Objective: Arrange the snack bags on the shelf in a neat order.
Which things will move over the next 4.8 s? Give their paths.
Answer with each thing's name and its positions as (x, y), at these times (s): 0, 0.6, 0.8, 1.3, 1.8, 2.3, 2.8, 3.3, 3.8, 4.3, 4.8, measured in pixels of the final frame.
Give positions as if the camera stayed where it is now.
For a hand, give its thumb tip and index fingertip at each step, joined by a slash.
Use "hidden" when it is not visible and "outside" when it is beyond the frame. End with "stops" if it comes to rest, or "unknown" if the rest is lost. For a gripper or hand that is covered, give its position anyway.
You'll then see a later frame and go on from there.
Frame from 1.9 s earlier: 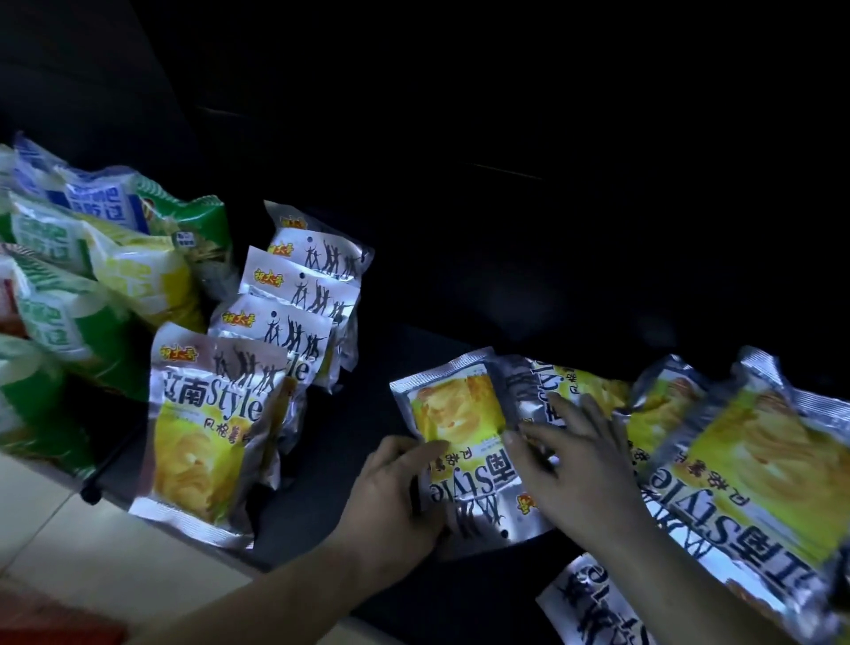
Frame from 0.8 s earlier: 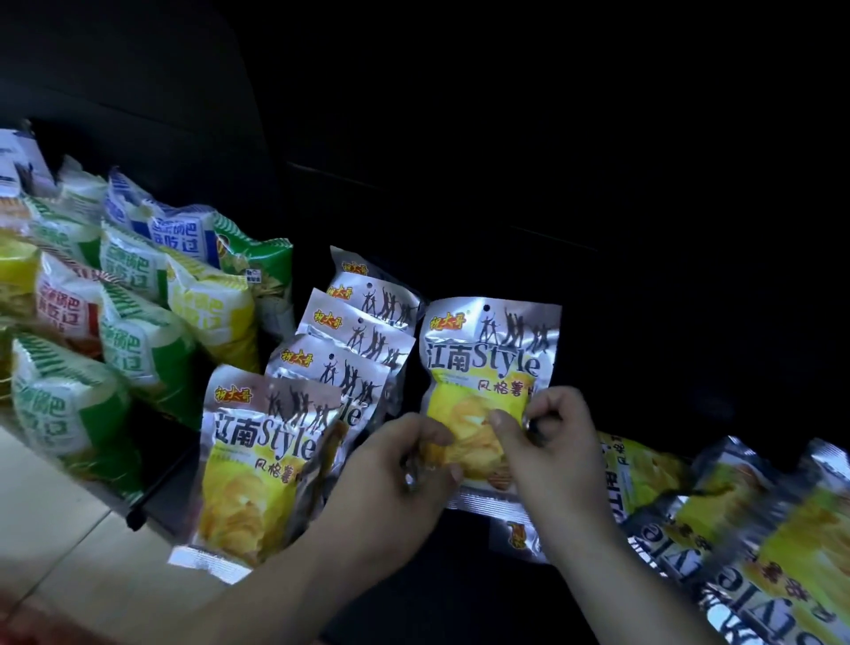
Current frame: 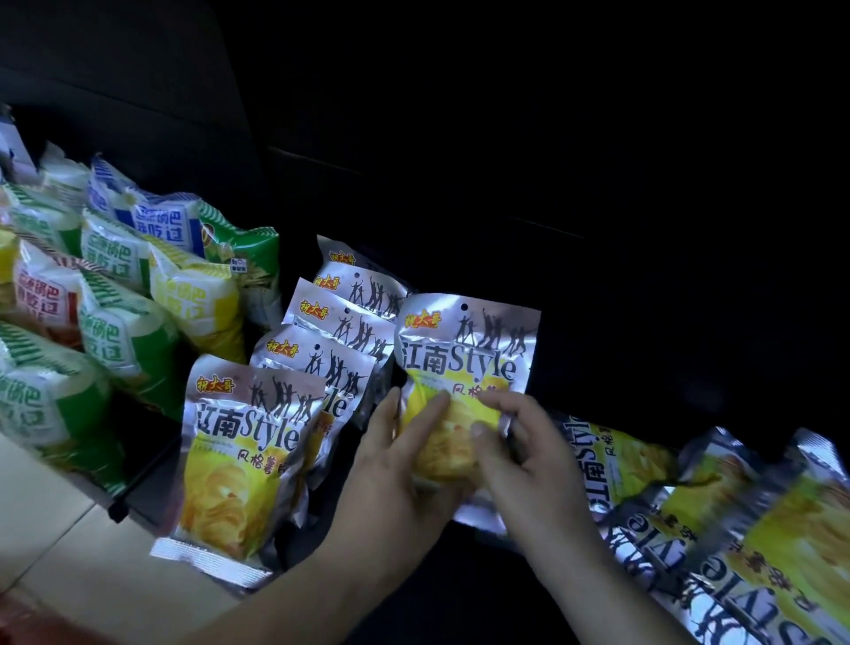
silver and yellow chip bag: (462, 399) (475, 351) (479, 366) (479, 364) (479, 364) (483, 367) (497, 309) stops
silver and yellow chip bag: (608, 465) (608, 465) (608, 465) (608, 465) (617, 471) (597, 489) (595, 506) (601, 531) (605, 526) (564, 440) (447, 455)
silver and yellow chip bag: (512, 519) (512, 519) (512, 519) (512, 519) (512, 519) (510, 563) (543, 596) (550, 622) stops
left hand: (469, 488)/(451, 393) (434, 484)/(441, 413) (427, 503)/(439, 437) (447, 524)/(452, 457) (480, 492)/(479, 425) (459, 475)/(471, 415) (452, 489)/(465, 444) (530, 567)/(523, 520) (585, 563)/(569, 513) (521, 413)/(568, 413) (419, 379)/(480, 361)
right hand: (480, 424)/(474, 400) (459, 387)/(468, 358) (468, 407)/(478, 370) (522, 432)/(527, 407) (552, 492)/(550, 462) (499, 531)/(491, 547) (571, 548)/(550, 506) (626, 555)/(594, 522) (631, 544)/(603, 487) (593, 471)/(611, 437) (466, 489)/(512, 472)

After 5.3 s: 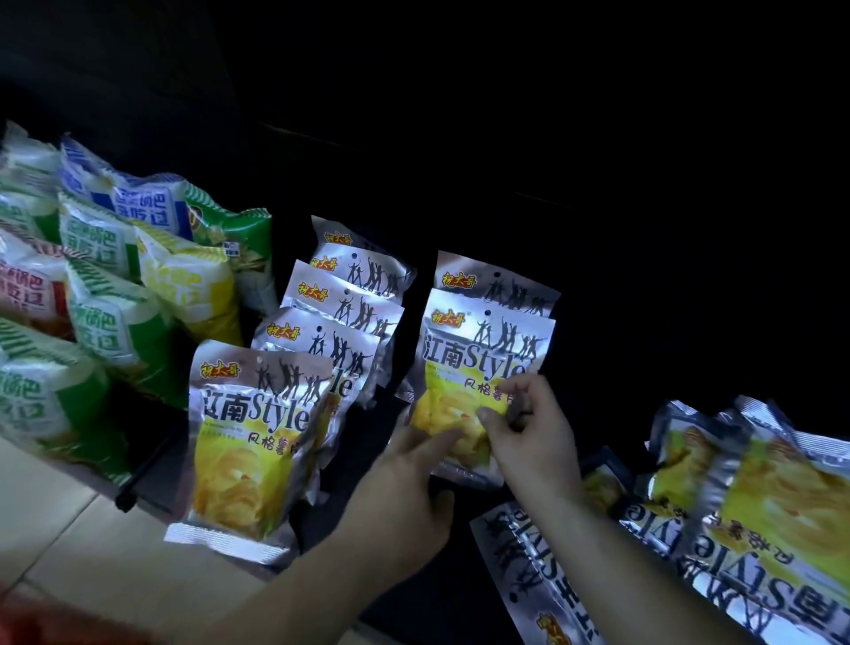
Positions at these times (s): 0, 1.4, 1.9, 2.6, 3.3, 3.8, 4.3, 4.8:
silver and yellow chip bag: (471, 388) (487, 324) stops
silver and yellow chip bag: (534, 561) (565, 558) (522, 480) (453, 453) (436, 416) (445, 407) (434, 416) (486, 342)
silver and yellow chip bag: outside outside outside outside outside outside outside (545, 571)
left hand: (446, 491)/(470, 425) (514, 566)/(519, 508) (509, 423)/(574, 346) (420, 489)/(431, 436) (416, 500)/(424, 432) (434, 481)/(426, 421) (418, 513)/(415, 452) (445, 496)/(450, 462)
right hand: (480, 407)/(497, 391) (589, 536)/(575, 504) (561, 515)/(581, 484) (463, 441)/(487, 440) (444, 442)/(460, 411) (481, 455)/(487, 408) (511, 618)/(490, 537) (514, 503)/(520, 478)

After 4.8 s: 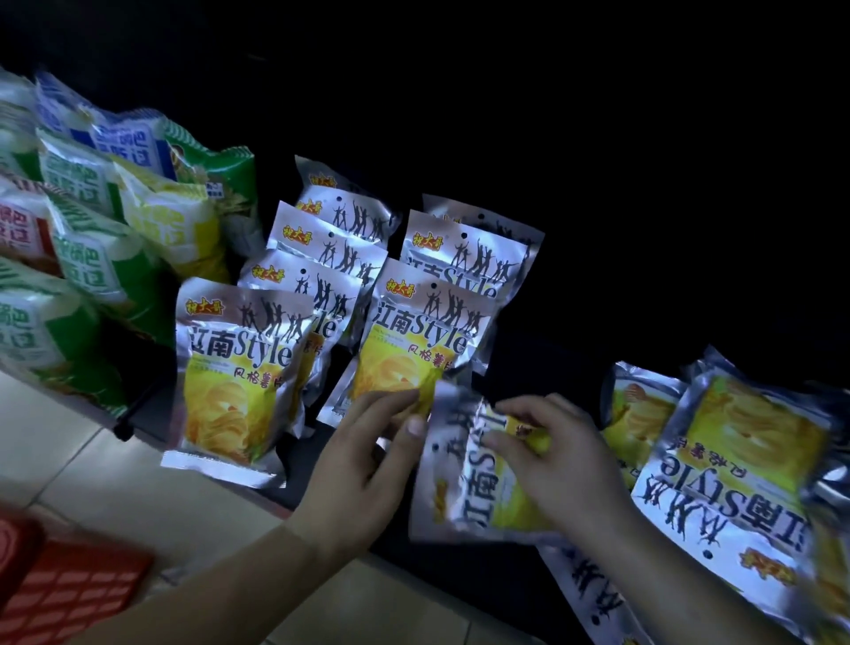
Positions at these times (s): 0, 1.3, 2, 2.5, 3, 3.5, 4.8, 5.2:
silver and yellow chip bag: (489, 472) (401, 398) (431, 394) (433, 382) (431, 382) (422, 383) (438, 321) (438, 321)
silver and yellow chip bag: (595, 596) (595, 596) (595, 596) (595, 596) (595, 596) (595, 596) outside (606, 583)
left hand: (416, 424)/(424, 396) (402, 475)/(395, 394) (412, 464)/(405, 385) (403, 450)/(400, 376) (411, 454)/(396, 387) (429, 460)/(423, 401) (713, 636)/(786, 617) (531, 415)/(550, 392)
right hand: (484, 435)/(492, 414) (421, 425)/(442, 411) (432, 429)/(456, 392) (434, 437)/(455, 386) (435, 431)/(452, 377) (491, 438)/(501, 410) outside (596, 535)/(608, 530)

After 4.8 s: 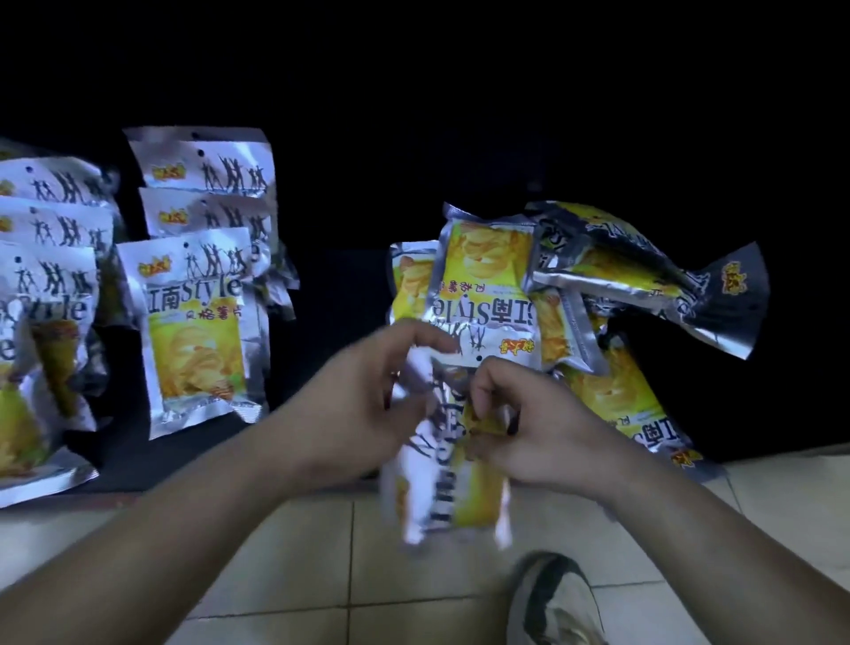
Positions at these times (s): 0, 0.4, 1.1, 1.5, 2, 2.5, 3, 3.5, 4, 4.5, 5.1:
silver and yellow chip bag: (449, 452) (315, 385) (179, 379) (176, 378) (172, 374) (180, 375) (146, 371) (178, 361) stops
silver and yellow chip bag: (412, 282) (412, 282) (412, 282) (412, 282) (412, 282) (412, 282) (412, 282) (412, 282) (412, 282) (412, 282) (469, 333)
silver and yellow chip bag: (485, 293) (485, 293) (485, 293) (485, 293) (485, 293) (485, 293) (485, 293) (485, 293) (480, 293) (487, 291) (517, 307)
left hand: (430, 394)/(453, 353) (250, 293)/(255, 266) (171, 455)/(153, 392) (169, 454)/(148, 390) (192, 447)/(167, 380) (196, 448)/(166, 379) (177, 407)/(163, 335) (300, 384)/(269, 289) (441, 368)/(414, 311) (459, 360)/(445, 289) (445, 329)/(452, 298)
right hand: (477, 446)/(484, 418) (361, 373)/(354, 361) (197, 391)/(198, 358) (199, 406)/(185, 349) (201, 404)/(185, 344) (209, 424)/(200, 358) (200, 353)/(211, 353) (300, 346)/(319, 346) (512, 328)/(508, 297) (494, 314)/(497, 260) (518, 331)/(511, 313)

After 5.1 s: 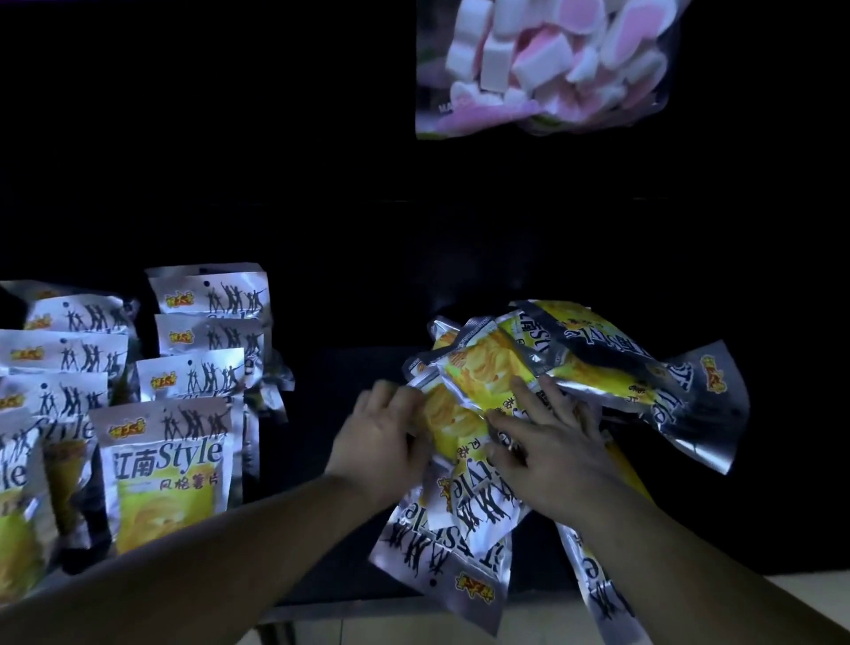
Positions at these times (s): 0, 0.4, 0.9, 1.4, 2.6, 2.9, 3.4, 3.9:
silver and yellow chip bag: (449, 432) (451, 442) (337, 374) (371, 356) (351, 331) (349, 348) (369, 343) (352, 355)
silver and yellow chip bag: (494, 406) (507, 405) (436, 477) stops
left hand: (420, 434)/(427, 402) (441, 462)/(425, 384) (314, 415)/(300, 402) (362, 429)/(353, 388) (367, 427)/(369, 414) (364, 439)/(359, 416) (373, 450)/(369, 409) (352, 432)/(351, 418)
right hand: (488, 438)/(485, 415) (505, 414)/(507, 415) (402, 357)/(440, 370) (356, 362)/(395, 341) (383, 315)/(405, 310) (376, 352)/(372, 325) (400, 343)/(405, 306) (359, 387)/(357, 335)

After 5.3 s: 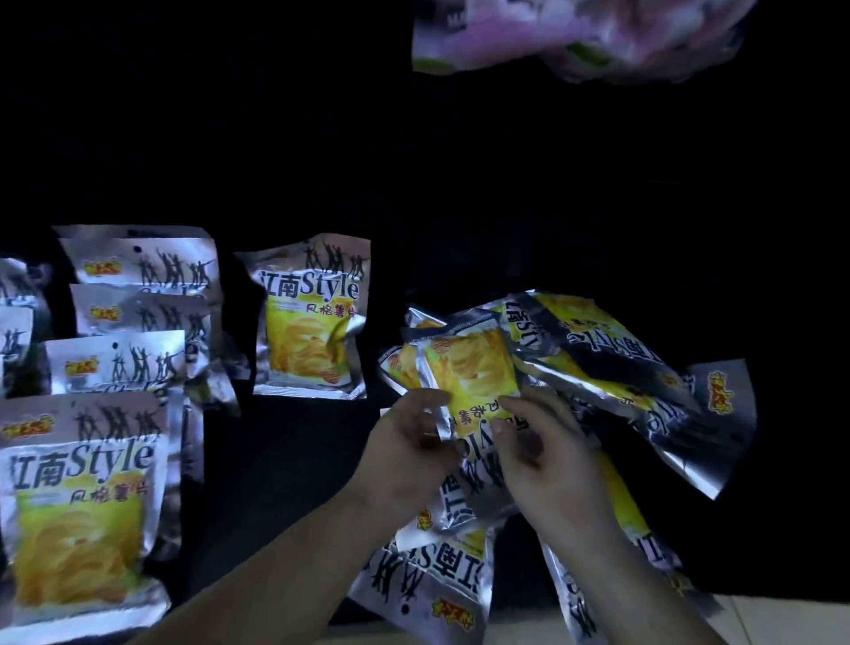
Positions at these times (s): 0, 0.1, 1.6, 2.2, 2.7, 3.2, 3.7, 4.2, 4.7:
silver and yellow chip bag: (471, 412) (468, 414) (283, 359) (292, 374) (293, 376) (289, 328) stops
silver and yellow chip bag: (425, 525) (425, 525) (425, 525) (425, 525) (425, 525) (473, 461) (429, 438) (307, 431) (296, 430)
left hand: (461, 448)/(455, 404) (438, 435)/(445, 394) (293, 463)/(296, 393) (300, 449)/(306, 397) (313, 453)/(313, 401) (400, 507)/(402, 475) (361, 408)/(386, 405) (256, 404)/(255, 394) (285, 487)/(284, 448)
right hand: (495, 422)/(494, 400) (502, 417)/(500, 386) (320, 412)/(302, 358) (387, 427)/(381, 393) (375, 437)/(375, 403) (452, 459)/(453, 437) (433, 439)/(435, 399) (312, 403)/(324, 393) (308, 442)/(301, 400)

